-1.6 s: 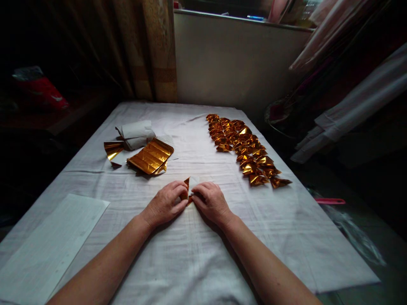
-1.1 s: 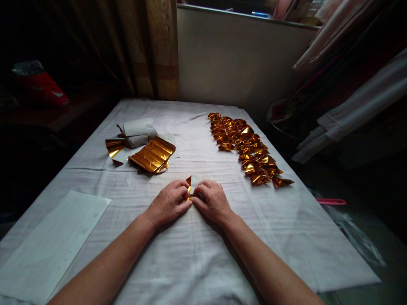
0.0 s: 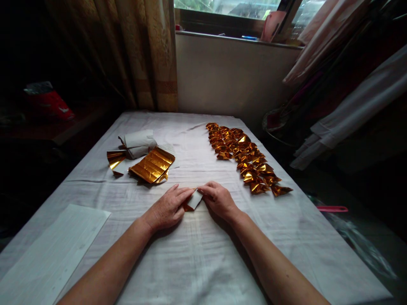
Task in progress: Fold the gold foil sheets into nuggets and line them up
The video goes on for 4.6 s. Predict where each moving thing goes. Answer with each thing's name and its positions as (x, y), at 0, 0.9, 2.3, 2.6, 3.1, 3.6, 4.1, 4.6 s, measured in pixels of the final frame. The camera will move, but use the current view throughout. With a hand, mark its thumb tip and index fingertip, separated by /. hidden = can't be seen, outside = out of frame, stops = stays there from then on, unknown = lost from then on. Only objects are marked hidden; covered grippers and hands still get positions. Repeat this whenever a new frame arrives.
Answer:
gold foil nugget: (193, 200) (187, 201) (184, 204) (185, 203) (185, 201) (184, 201) (184, 199) (185, 195)
left hand: (179, 208)/(197, 194) (189, 219)/(194, 215) (172, 210)/(174, 211) (174, 212)/(178, 208) (181, 210)/(181, 206) (182, 213)/(179, 207) (177, 204)/(179, 203) (176, 198)/(177, 196)
right hand: (205, 195)/(196, 189) (199, 208)/(195, 208) (194, 211)/(192, 207) (193, 213)/(191, 207) (189, 216)/(191, 207) (189, 210)/(191, 206) (193, 205)/(191, 203) (194, 196)/(194, 199)

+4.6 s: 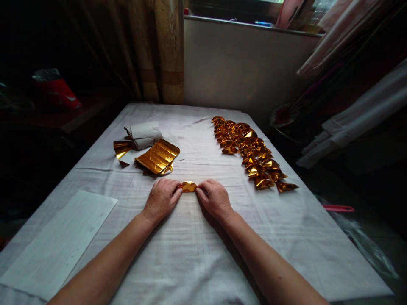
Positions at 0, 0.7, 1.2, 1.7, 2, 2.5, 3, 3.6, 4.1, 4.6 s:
gold foil nugget: (189, 186) (189, 185) (184, 186) (187, 184) (190, 185) (189, 186) (189, 186) (190, 184) (190, 178) (198, 165)
left hand: (181, 189)/(181, 188) (179, 186)/(180, 185) (178, 186)/(178, 188) (191, 199)/(196, 187) (186, 204)/(190, 188) (181, 198)/(187, 187) (185, 190)/(186, 189) (186, 181)/(185, 188) (182, 179)/(182, 185) (190, 164)/(190, 167)
right hand: (197, 188)/(197, 191) (200, 184)/(198, 185) (187, 202)/(186, 184) (191, 202)/(192, 183) (191, 202)/(193, 183) (191, 201)/(192, 183) (193, 191)/(191, 185) (198, 182)/(196, 191) (199, 175)/(195, 182) (206, 165)/(201, 166)

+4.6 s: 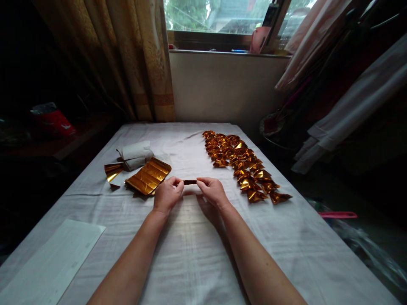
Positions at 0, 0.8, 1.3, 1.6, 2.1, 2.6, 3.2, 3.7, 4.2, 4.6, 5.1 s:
gold foil nugget: (189, 182) (192, 184) (189, 183) (191, 184) (188, 181) (189, 182) (191, 182) (193, 181) (217, 171) (223, 171) (221, 170)
right hand: (197, 182)/(193, 182) (200, 180)/(197, 186) (198, 182)/(195, 186) (199, 181)/(196, 186) (196, 182)/(194, 189) (197, 182)/(193, 188) (197, 182)/(194, 188) (201, 181)/(200, 184) (226, 170)/(223, 170) (233, 169)/(231, 170) (226, 172)/(225, 168)

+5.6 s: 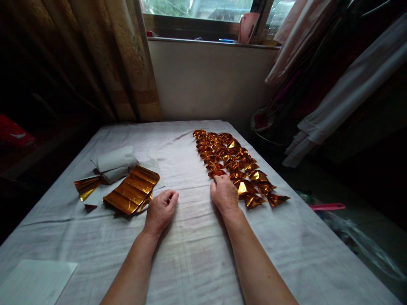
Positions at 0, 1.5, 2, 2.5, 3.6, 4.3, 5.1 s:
gold foil sheet: hidden (139, 181) (146, 178) (175, 196) (184, 202) (187, 200) (182, 201)
left hand: (177, 193)/(177, 200) (147, 192)/(147, 189) (154, 186)/(155, 189) (169, 192)/(173, 185) (187, 232)/(191, 215) (187, 216)/(191, 207) (191, 237)/(189, 209)
right hand: (214, 181)/(214, 178) (202, 198)/(198, 197) (204, 195)/(201, 183) (193, 199)/(187, 199) (203, 210)/(197, 210) (193, 192)/(194, 197) (190, 193)/(194, 183)

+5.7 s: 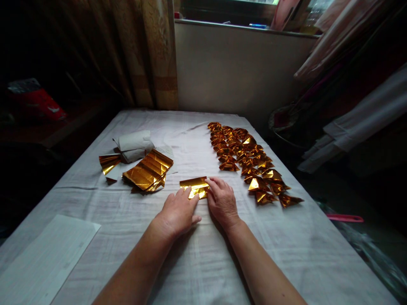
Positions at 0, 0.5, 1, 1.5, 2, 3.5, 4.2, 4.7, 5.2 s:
left hand: (199, 218)/(199, 199) (199, 223)/(200, 198) (190, 228)/(193, 202) (188, 233)/(190, 208) (185, 222)/(187, 211) (185, 199)/(188, 193) (193, 206)/(197, 197) (189, 211)/(194, 199) (181, 215)/(185, 202)
right hand: (208, 189)/(203, 180) (205, 213)/(203, 196) (205, 213)/(203, 197) (204, 213)/(202, 202) (206, 211)/(202, 198) (207, 192)/(209, 194) (206, 192)/(207, 192) (208, 192)/(208, 193) (204, 196)/(200, 192)

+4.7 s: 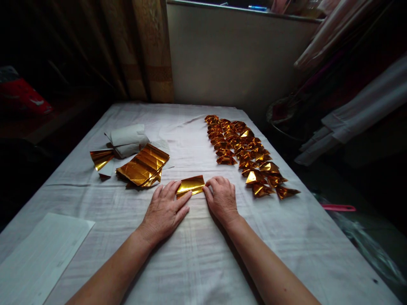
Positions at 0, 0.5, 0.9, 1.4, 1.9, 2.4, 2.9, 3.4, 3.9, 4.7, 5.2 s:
gold foil sheet: (191, 186) (189, 188) (189, 187) (190, 187) (190, 188) (190, 190) (181, 184) (179, 182) (190, 206) stops
left hand: (186, 206)/(191, 194) (177, 210)/(182, 197) (177, 210)/(182, 197) (176, 209)/(181, 196) (176, 208)/(181, 196) (175, 207)/(178, 193) (184, 212)/(187, 191) (171, 200)/(175, 193) (178, 210)/(186, 207) (184, 226)/(183, 224) (181, 215)/(185, 207)
right hand: (205, 186)/(206, 188) (200, 190)/(197, 186) (201, 205)/(196, 193) (205, 190)/(203, 183) (204, 191)/(201, 181) (206, 192)/(203, 192) (193, 192)/(193, 188) (186, 204)/(181, 188) (201, 212)/(194, 212) (200, 224)/(195, 223) (206, 211)/(203, 198)

